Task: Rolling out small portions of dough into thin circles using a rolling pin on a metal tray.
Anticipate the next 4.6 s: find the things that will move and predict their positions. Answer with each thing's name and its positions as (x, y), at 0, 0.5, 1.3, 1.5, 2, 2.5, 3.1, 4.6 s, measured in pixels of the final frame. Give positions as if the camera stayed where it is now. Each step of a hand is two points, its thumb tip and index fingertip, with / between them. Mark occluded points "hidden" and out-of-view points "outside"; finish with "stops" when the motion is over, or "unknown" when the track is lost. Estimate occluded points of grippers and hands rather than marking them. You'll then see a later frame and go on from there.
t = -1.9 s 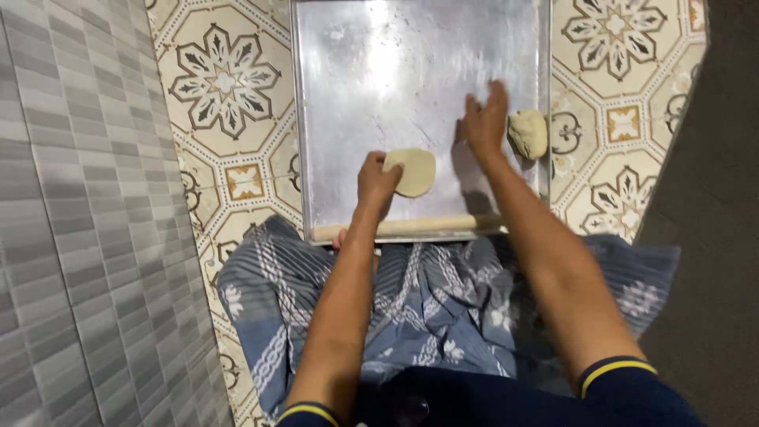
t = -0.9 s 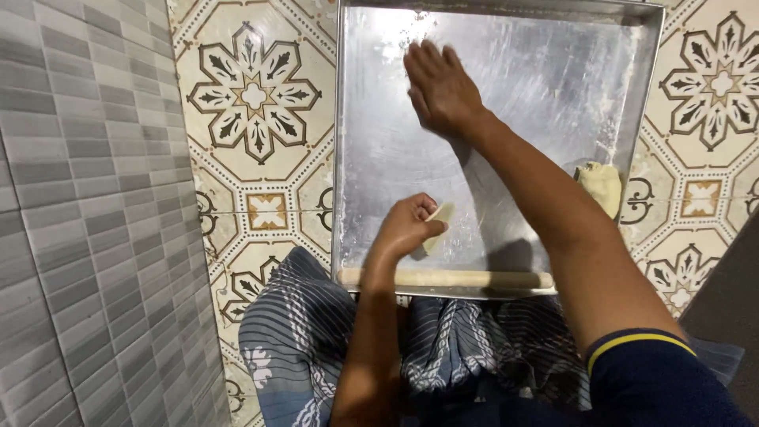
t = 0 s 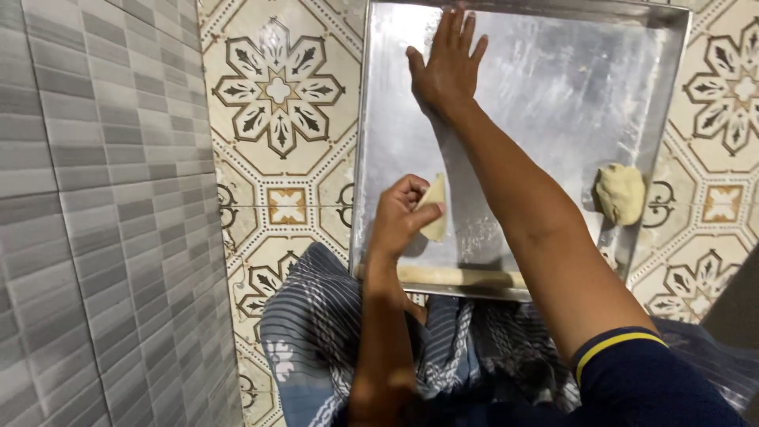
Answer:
flat round dough disc: (434, 208) (422, 203) (450, 251) (450, 255) (461, 245) (465, 254) stops
wooden rolling pin: (465, 278) (465, 278) (465, 278) (465, 278) (465, 278) (445, 290) (454, 257) (455, 246)
left hand: (439, 210)/(433, 199) (426, 203)/(412, 190) (449, 258)/(439, 245) (447, 262)/(439, 249) (453, 254)/(434, 236) (446, 259)/(443, 241) (447, 294)/(438, 269) (444, 244)/(426, 225)
right hand: (412, 51)/(449, 13) (428, 242)/(426, 213) (462, 261)/(466, 262) (475, 253)/(482, 249) (490, 289)/(494, 280) (462, 326)/(466, 304) (489, 296)/(497, 279) (496, 255)/(512, 229)

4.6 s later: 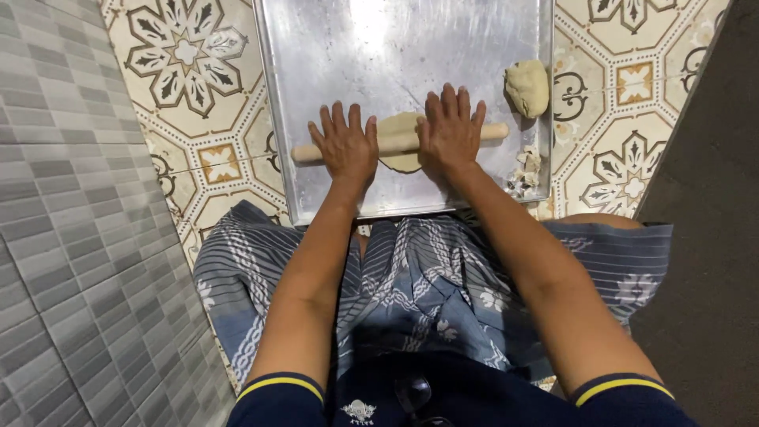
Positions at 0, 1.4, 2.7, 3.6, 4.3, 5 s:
flat round dough disc: (402, 142) (402, 142) (402, 142) (400, 125) (409, 125) (422, 145)
wooden rolling pin: (400, 142) (395, 133) (392, 110) (435, 88) (457, 94) (460, 87)
left hand: (373, 119)/(356, 108) (361, 108)/(343, 89) (404, 124)/(373, 75) (418, 152)/(409, 150) (379, 109)/(387, 109) (429, 173)/(420, 141)
right hand: (422, 122)/(432, 95) (427, 97)/(434, 71) (432, 41)/(438, 26) (467, 124)/(479, 109) (457, 97)/(450, 102) (455, 127)/(464, 107)

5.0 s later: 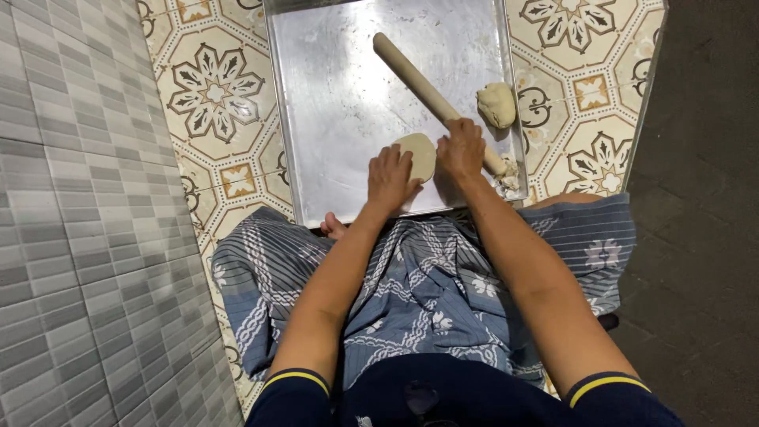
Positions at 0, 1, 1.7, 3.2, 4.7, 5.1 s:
flat round dough disc: (413, 158) (403, 157) (407, 169) (393, 154) stops
wooden rolling pin: (441, 107) (446, 103) (444, 102) (392, 151) (396, 157) (398, 168)
left hand: (420, 181)/(410, 154) (388, 148)/(378, 139) (390, 170)/(383, 166) (363, 136)/(343, 122) (367, 160)/(349, 150) (354, 175)/(351, 168)
right hand: (441, 141)/(447, 124) (413, 152)/(415, 139) (457, 136)/(465, 109) (406, 127)/(417, 104) (425, 139)/(428, 124) (426, 154)/(432, 138)

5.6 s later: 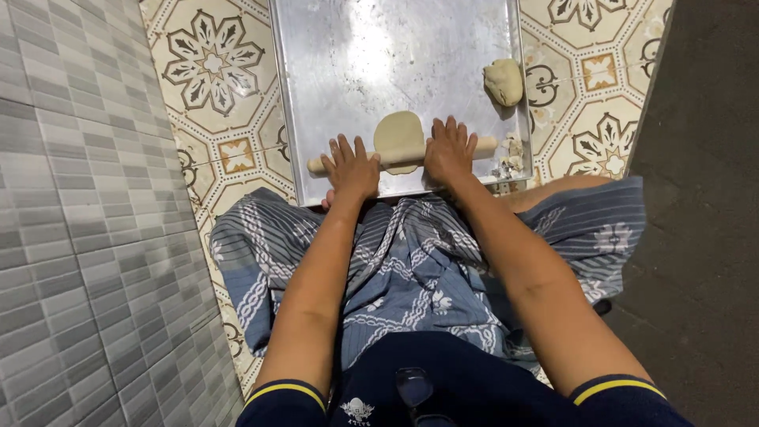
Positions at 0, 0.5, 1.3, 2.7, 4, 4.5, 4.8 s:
wooden rolling pin: (402, 154) (402, 132) (405, 160) (407, 189) stops
left hand: (376, 155)/(356, 141) (373, 99)/(353, 81) (374, 154)/(354, 134) (403, 138)/(396, 114) (382, 147)/(367, 138) (407, 160)/(405, 136) (407, 169)/(401, 140)
right hand: (432, 139)/(438, 121) (422, 89)/(434, 65) (431, 139)/(432, 121) (410, 140)/(410, 130) (422, 136)/(424, 121) (409, 149)/(407, 135) (409, 150)/(408, 139)

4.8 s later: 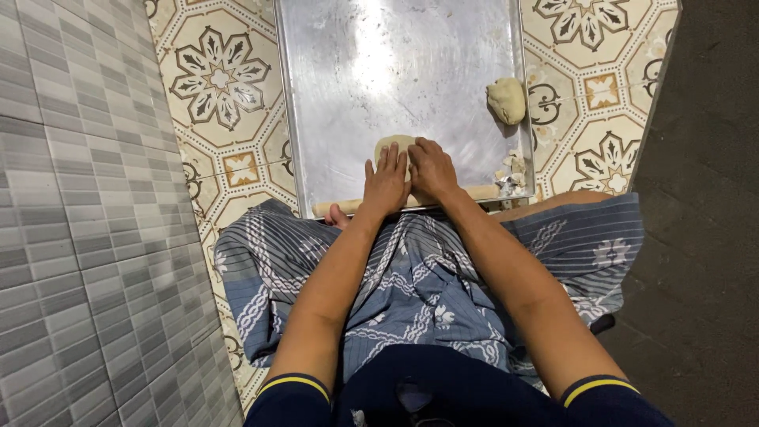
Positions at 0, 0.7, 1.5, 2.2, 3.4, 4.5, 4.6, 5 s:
flat round dough disc: (397, 154) (413, 175) stops
wooden rolling pin: (407, 200) (407, 200) (411, 197) (406, 196) (396, 176) stops
left hand: (409, 183)/(403, 154) (408, 197)/(399, 174) (421, 201)/(413, 195) (417, 200)/(408, 195) (403, 184)/(405, 169) stops
right hand: (411, 164)/(411, 153) (515, 155)/(516, 143) (552, 129)/(561, 105) (680, 289)/(659, 266) (758, 357)/(745, 307) (750, 337)/(750, 301) (740, 338)/(748, 299) (748, 318)/(757, 297)

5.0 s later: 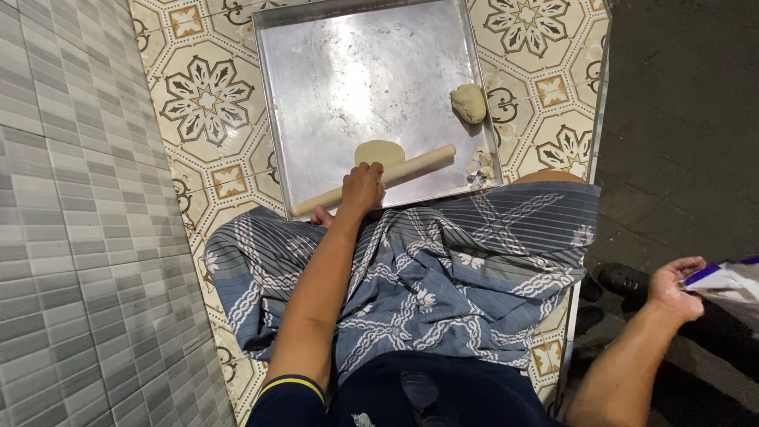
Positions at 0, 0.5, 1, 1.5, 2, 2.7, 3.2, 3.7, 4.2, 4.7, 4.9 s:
right hand: (709, 287)/(712, 266) (700, 287)/(704, 266) (699, 286)/(702, 261) (697, 276)/(700, 260) (698, 274)/(700, 257) (694, 273)/(698, 256) (696, 272)/(699, 254) (689, 268)/(694, 255) (695, 265)/(699, 248) (695, 265)/(697, 251) (688, 261)/(691, 245)

